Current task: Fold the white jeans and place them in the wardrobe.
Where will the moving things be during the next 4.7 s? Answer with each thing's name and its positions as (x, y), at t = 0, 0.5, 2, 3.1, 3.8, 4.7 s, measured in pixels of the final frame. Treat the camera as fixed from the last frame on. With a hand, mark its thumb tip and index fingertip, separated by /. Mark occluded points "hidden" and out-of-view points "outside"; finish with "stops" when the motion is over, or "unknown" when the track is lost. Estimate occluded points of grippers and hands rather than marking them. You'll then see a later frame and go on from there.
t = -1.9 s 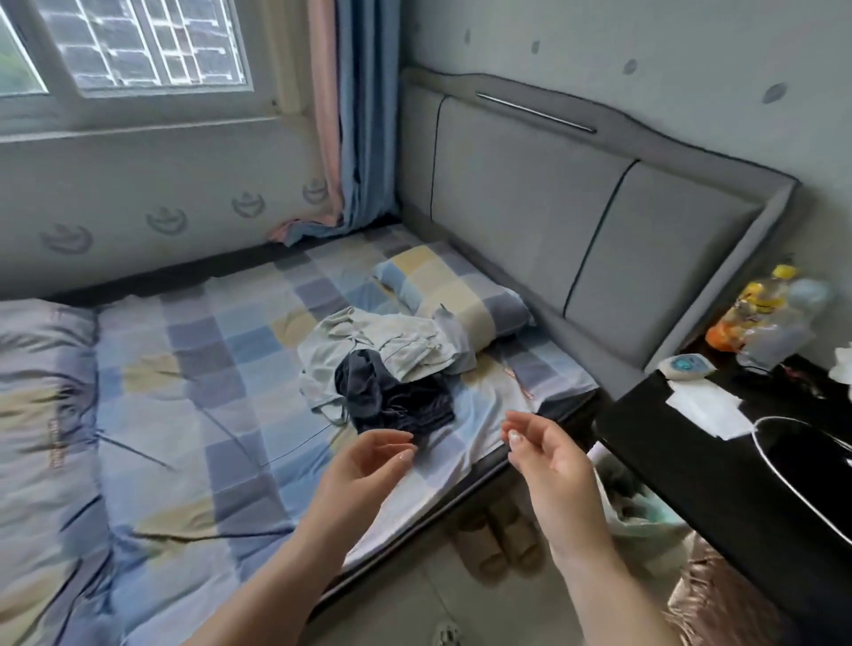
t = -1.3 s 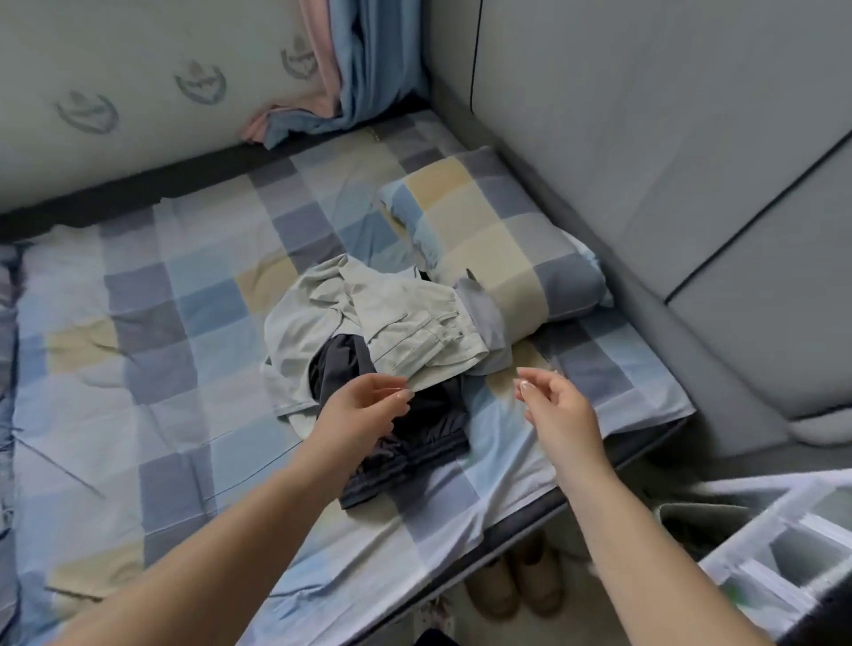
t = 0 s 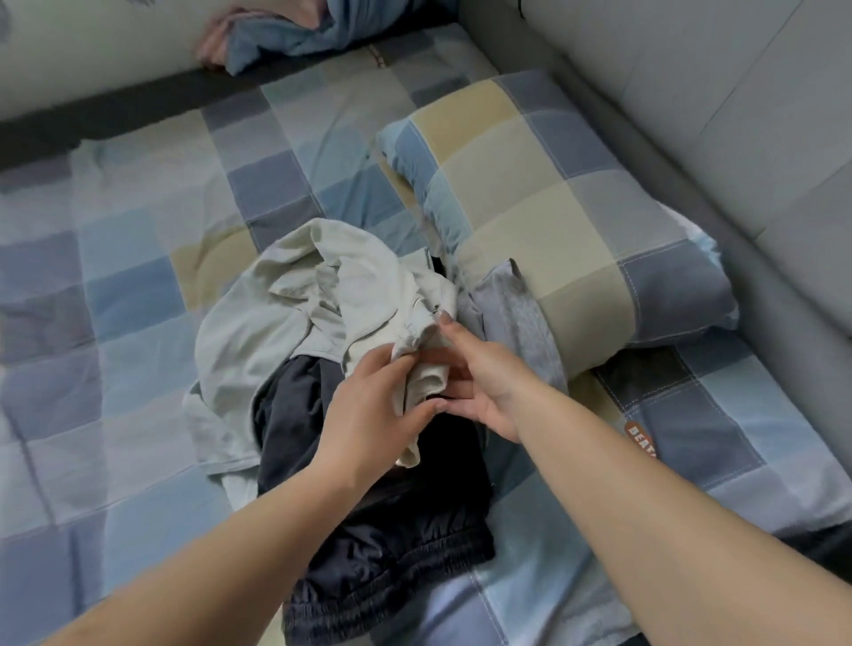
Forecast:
white jeans: (339, 300) outside hidden hidden hidden outside
left hand: (445, 399)/(427, 353) outside unknown

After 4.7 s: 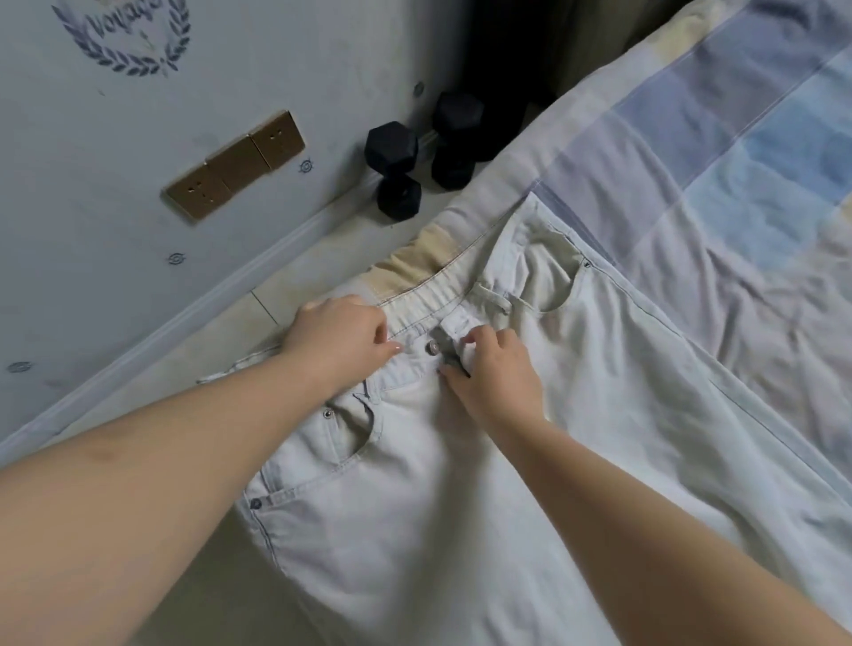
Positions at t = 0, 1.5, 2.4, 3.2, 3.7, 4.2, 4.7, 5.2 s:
white jeans: (532, 513) (837, 612) outside outside outside outside outside outside
left hand: (406, 338)/(382, 339) outside outside outside outside outside outside outside
right hand: (448, 362)/(471, 343) outside outside outside outside outside outside outside

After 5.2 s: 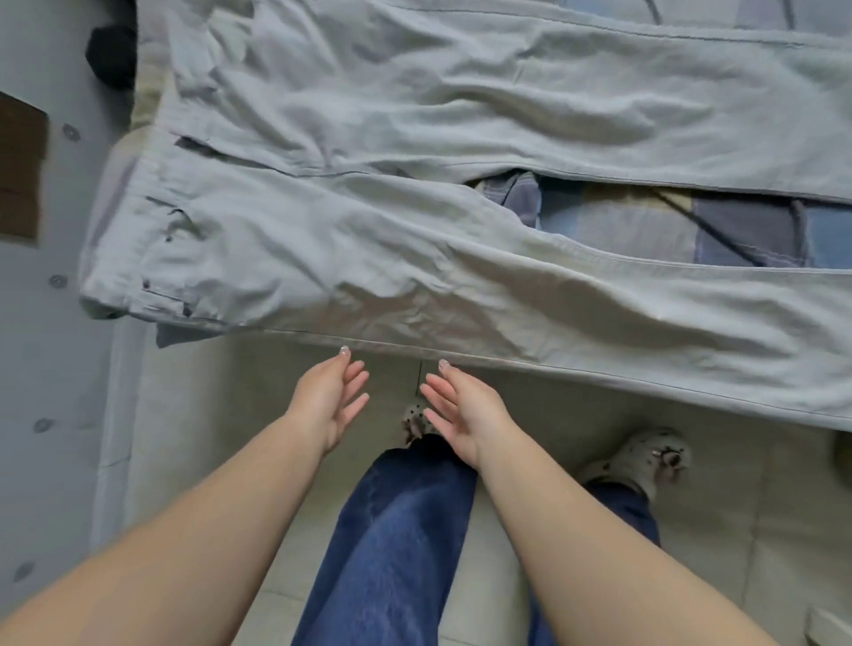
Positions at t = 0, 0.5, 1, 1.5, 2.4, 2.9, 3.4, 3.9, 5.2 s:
white jeans: (506, 240) (445, 225) (434, 171) (464, 53) (460, 57) (525, 48) (692, 95) (813, 100) (772, 100)
left hand: (350, 350)/(354, 354) (266, 308)/(276, 315) (139, 248)/(124, 245) outside outside (510, 109)/(518, 97) (786, 262)/(789, 262) outside (768, 164)/(742, 181)
right hand: (433, 365)/(433, 370) (382, 334)/(381, 340) (423, 288)/(415, 287) outside/(484, 0) outside (660, 108)/(651, 101) outside outside outside

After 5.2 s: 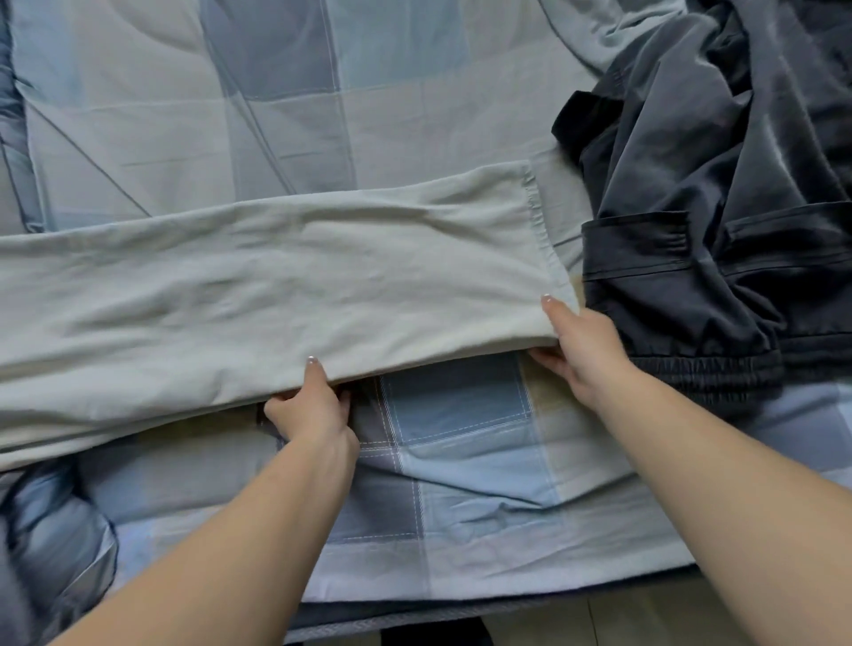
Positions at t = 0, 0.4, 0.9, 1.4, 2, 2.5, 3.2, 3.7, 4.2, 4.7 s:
white jeans: (253, 313) (215, 321) (102, 343) outside outside (11, 382) outside outside outside (224, 351)
left hand: (312, 356)/(301, 375) (287, 387)/(281, 391) (128, 453)/(126, 428) outside outside outside outside outside outside (170, 433)/(188, 413)
right hand: (543, 297)/(539, 299) (528, 326)/(530, 323) (232, 413)/(238, 405) outside outside outside outside outside outside (364, 280)/(346, 236)

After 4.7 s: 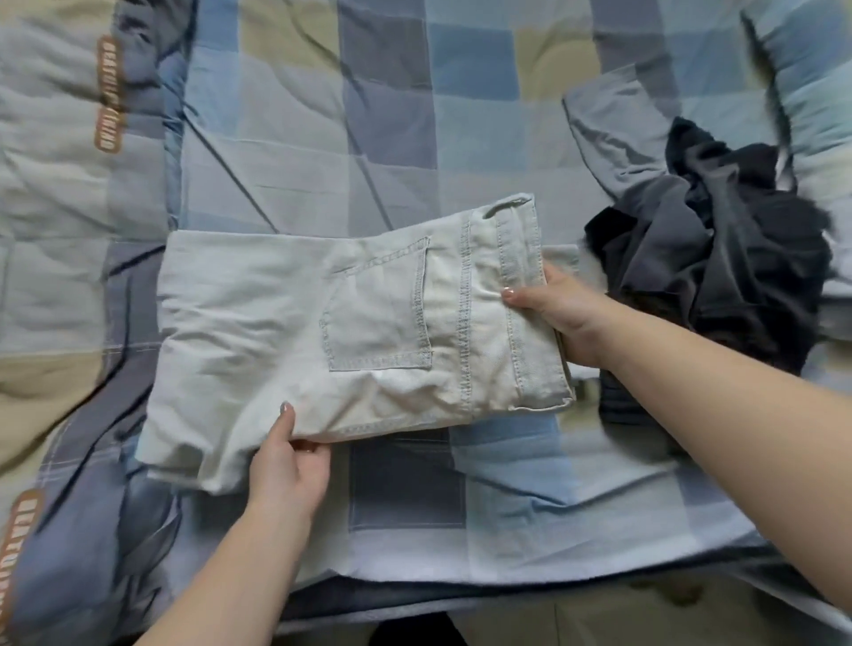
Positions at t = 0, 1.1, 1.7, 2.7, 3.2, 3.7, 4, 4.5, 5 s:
white jeans: (353, 340) (410, 332) (408, 339) (401, 334) (516, 316) (539, 340) (555, 331) (514, 373) (453, 466)
left hand: (294, 401)/(301, 388) (349, 458)/(350, 464) (217, 438)/(231, 432) (244, 323)/(259, 311) (535, 273)/(542, 255) (614, 326)/(584, 297) (468, 334)/(435, 326) (436, 391)/(421, 389) (339, 477)/(327, 462)
right hand: (501, 300)/(492, 269) (571, 359)/(607, 334) (359, 454)/(363, 458) (407, 333)/(422, 309) (441, 393)/(427, 377) (561, 423)/(535, 407) (639, 399)/(593, 390) (555, 425)/(540, 423) (560, 490)/(560, 487)

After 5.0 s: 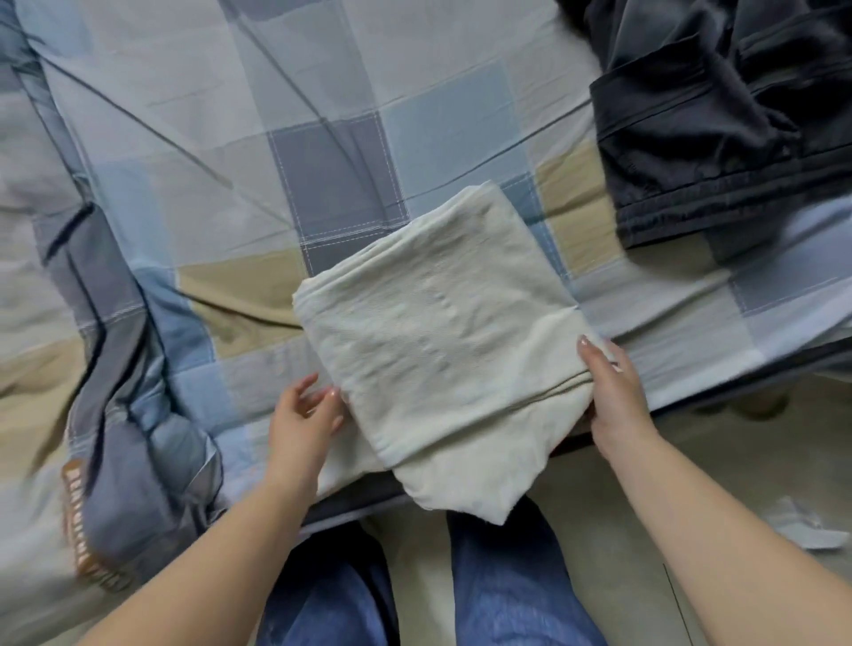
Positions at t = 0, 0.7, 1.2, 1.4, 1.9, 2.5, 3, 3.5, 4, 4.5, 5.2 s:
white jeans: (453, 346) (450, 359) (445, 354) (443, 352) (438, 351) (453, 333) (453, 333) (453, 333) (448, 341) (408, 486) hidden
left hand: (336, 389)/(322, 378) (341, 304)/(312, 296) (321, 275)/(320, 287) (336, 288)/(326, 295) (354, 276)/(350, 247) (371, 302)/(327, 260) (476, 444)/(474, 396) (399, 447)/(350, 389) (372, 369)/(361, 368) (301, 398)/(311, 371) unknown
right hand: (574, 338)/(578, 335) (440, 226)/(437, 218) (428, 235)/(425, 226) (405, 211)/(415, 206) (419, 213)/(415, 189) (470, 236)/(491, 180) (521, 381)/(512, 338) (558, 355)/(560, 297) (509, 308)/(513, 302) (540, 470)/(515, 447) unknown

